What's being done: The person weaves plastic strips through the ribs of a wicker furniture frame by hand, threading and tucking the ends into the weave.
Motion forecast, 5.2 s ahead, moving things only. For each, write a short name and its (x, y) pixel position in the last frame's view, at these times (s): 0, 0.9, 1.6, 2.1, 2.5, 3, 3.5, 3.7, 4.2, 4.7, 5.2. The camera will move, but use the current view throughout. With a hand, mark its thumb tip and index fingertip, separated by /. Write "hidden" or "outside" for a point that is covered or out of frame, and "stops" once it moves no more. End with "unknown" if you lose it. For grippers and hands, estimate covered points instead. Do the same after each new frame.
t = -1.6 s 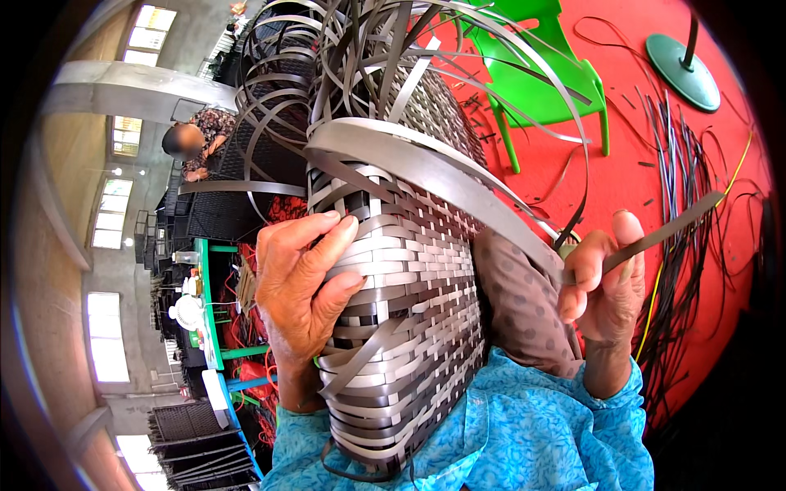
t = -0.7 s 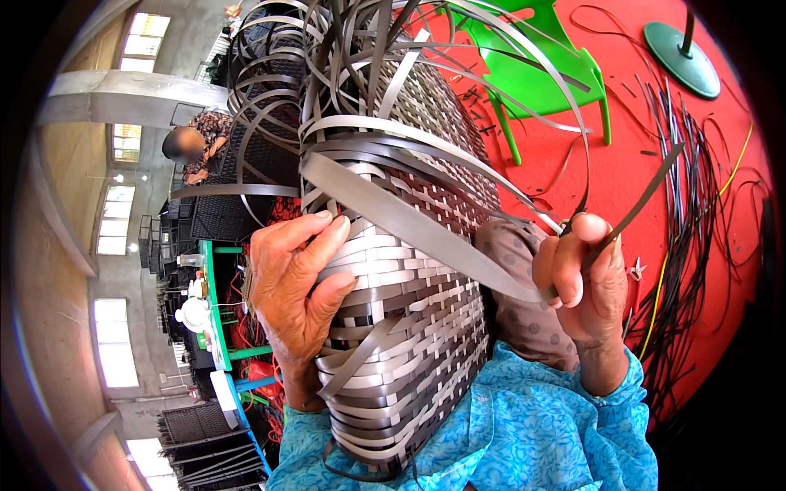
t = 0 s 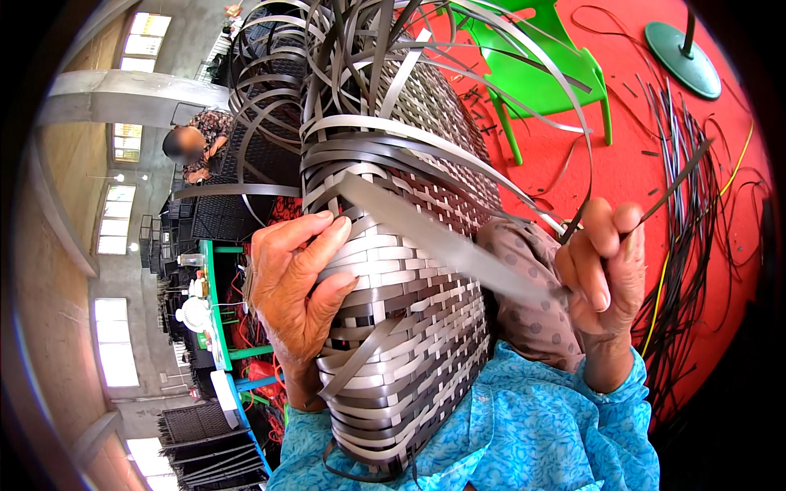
grey plastic weaving strip: (467, 258) (447, 185) (448, 169) (466, 232) (462, 235) (262, 243) (306, 234) (327, 205) (372, 175) (339, 180) (326, 219)
right hand: (643, 240)/(618, 210) (425, 149)/(454, 169) (397, 153)/(435, 168) (383, 180)/(408, 190) (373, 186)/(387, 186) (425, 143)/(406, 143) (378, 199)/(379, 175) (385, 169)/(384, 174) (390, 190)/(372, 176) (362, 173)/(362, 195) (368, 179)/(371, 191)

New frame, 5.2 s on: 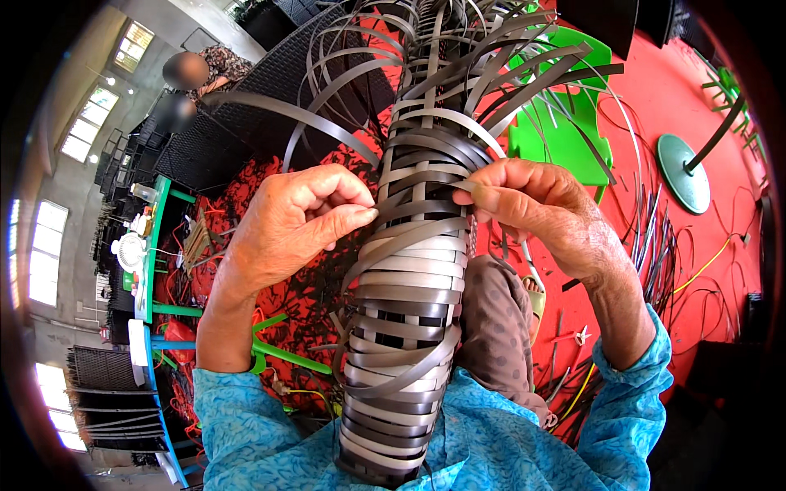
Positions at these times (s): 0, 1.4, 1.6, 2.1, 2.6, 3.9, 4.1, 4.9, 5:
woven wicker furniture frame: (411, 264) (411, 264) (411, 264) (411, 264) (412, 265) (452, 258) (473, 253) (506, 260) (509, 263)
grey plastic weaving strip: (399, 209) (377, 191) (378, 187) (394, 203) (384, 203) (437, 204) (457, 200) hidden hidden
left hand: (368, 218)/(358, 215) (338, 195)/(335, 183) (332, 189)/(333, 176) (336, 186)/(352, 172) (341, 202)/(347, 172) (433, 226)/(410, 166) (445, 228)/(427, 164) (459, 220)/(461, 170) (462, 219)/(465, 170)
right hand: (480, 192)/(459, 201) (448, 196)/(434, 179) (450, 199)/(446, 189) (459, 192)/(463, 180) (487, 207)/(479, 183) (511, 222)/(484, 179) (504, 227)/(496, 181) (559, 221)/(538, 171) (568, 223)/(544, 173)

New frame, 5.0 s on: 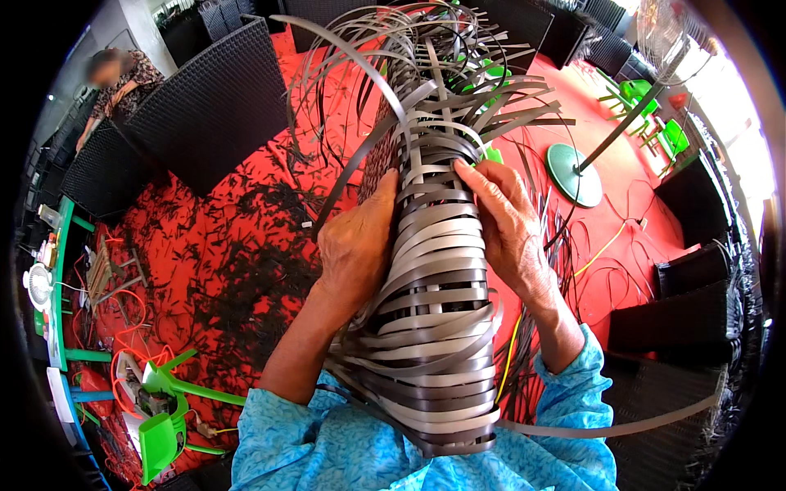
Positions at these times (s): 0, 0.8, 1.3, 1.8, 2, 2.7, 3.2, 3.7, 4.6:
woven wicker furniture frame: (432, 245) (427, 237) (401, 247) (422, 252) (421, 254) (418, 253) (412, 256) (429, 238) (457, 229)
grey plastic weaving strip: hidden (376, 179) (357, 166) (245, 129) (297, 144) (257, 180) (260, 197) (333, 151) (422, 177)
left hand: (383, 215)/(389, 169) (395, 217)/(403, 172) (314, 169)/(312, 142) (441, 259)/(431, 212) (451, 274)/(443, 227) (440, 259)/(432, 234) (464, 262)/(440, 198) (462, 265)/(440, 201) (443, 270)/(429, 208)
right hand: (479, 208)/(459, 167) (490, 188)/(462, 163) (367, 184)/(380, 186) (218, 158)/(261, 186) (176, 148)/(233, 182) (176, 193)/(178, 203) (176, 204)/(180, 217) (279, 2)/(252, 48) (535, 185)/(517, 182)

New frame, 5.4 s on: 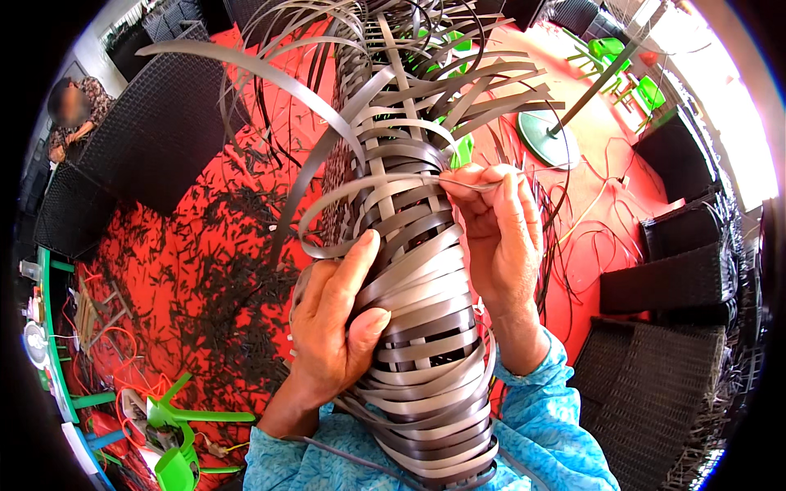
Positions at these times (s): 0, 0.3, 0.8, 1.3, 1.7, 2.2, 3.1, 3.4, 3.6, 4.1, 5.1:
woven wicker furniture frame: (411, 252) (412, 255) (407, 257) (392, 251) (379, 249) (351, 253) (347, 256) (344, 258) (344, 259) (358, 261) (357, 269)
grey plastic weaving strip: (368, 183) (365, 157) (358, 158) (375, 156) (402, 160) (499, 164) (405, 215) (388, 216) (379, 217) (400, 220) (418, 211)
left hand: (392, 309)/(367, 235) (389, 313)/(376, 252) (387, 314)/(378, 252) (391, 308)/(386, 251) (395, 307)/(390, 250) (402, 310)/(386, 254) (402, 304)/(390, 256) (409, 309)/(383, 256) (408, 309)/(384, 257) (376, 264)/(365, 234) (383, 252)/(365, 239)
right hand: (508, 183)/(483, 173) (511, 176)/(480, 166) (517, 182)/(488, 169) (528, 190)/(506, 171) (562, 180)/(536, 168) (676, 109)/(637, 52) (477, 211)/(450, 168) (465, 202)/(432, 151) (449, 196)/(410, 150) (453, 221)/(427, 186) (466, 205)/(444, 175)

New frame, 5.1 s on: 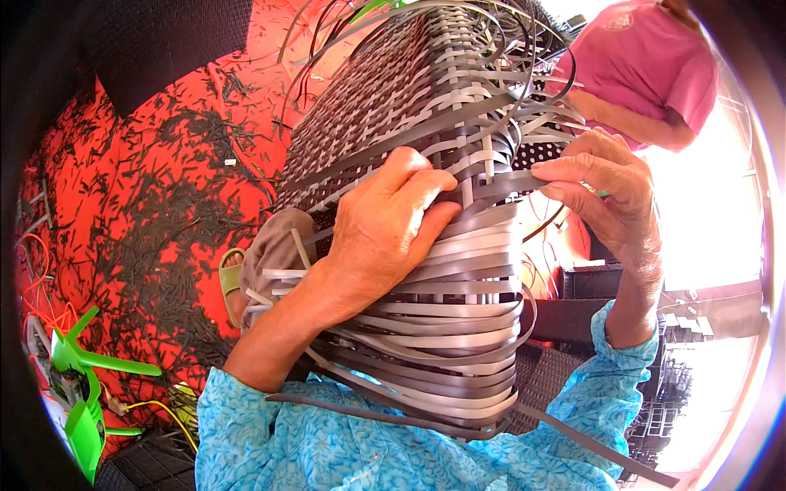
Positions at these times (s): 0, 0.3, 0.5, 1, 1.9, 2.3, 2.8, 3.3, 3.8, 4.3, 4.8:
woven wicker furniture frame: (415, 215) (412, 212) (406, 216) (401, 219) (391, 234) (388, 231) (404, 227) (404, 228) (401, 229) (401, 229) (388, 228)
grey plastic weaving strip: (510, 184) (502, 184) (486, 191) (460, 194) (429, 174) (427, 166) (453, 130) (463, 193) (449, 210) (425, 211) (398, 193)
left hand: (447, 207)/(447, 189) (422, 208)/(421, 205) (404, 213)/(404, 206) (402, 213)/(390, 202) (429, 268)/(427, 216) (431, 284)/(430, 273) (424, 256)/(414, 217) (423, 249)/(411, 200) (432, 242)/(417, 210) (421, 226)/(420, 209) (357, 197)/(358, 201)
right hand: (547, 194)/(545, 169) (552, 194)/(544, 163) (543, 193)/(531, 160) (540, 151)/(518, 128) (438, 185)/(425, 163) (441, 176)/(424, 157) (453, 152)/(438, 131) (460, 196)/(455, 182) (447, 207)/(448, 192) (424, 203)/(430, 191) (427, 305)/(412, 259)

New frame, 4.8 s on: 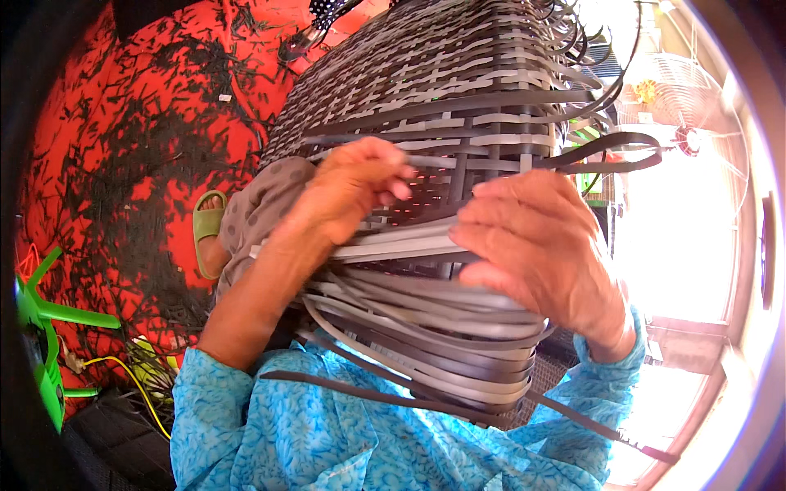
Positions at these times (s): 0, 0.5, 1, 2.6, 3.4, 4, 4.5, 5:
woven wicker furniture frame: (430, 196) (446, 182) (465, 186) (493, 205) (515, 217) (515, 217) (512, 227) (499, 217)
grey plastic weaving strip: (430, 162) (364, 159) (435, 171) hidden hidden hidden hidden hidden
dark grey plastic weaving strip: hidden hidden hidden (514, 140) (527, 132) (708, 130) (660, 200) (642, 160)
left hand: (391, 156)/(390, 161) (260, 141)/(258, 144) (348, 150)/(362, 134) (481, 150)/(503, 120) (499, 89)/(553, 92) unknown
right hand: (469, 284)/(465, 235) (528, 271)/(536, 227) (538, 216)/(545, 196) (510, 186)/(523, 157) (534, 174)/(528, 150) (690, 183)/(654, 152) (711, 197)/(712, 193) (673, 197)/(681, 178)

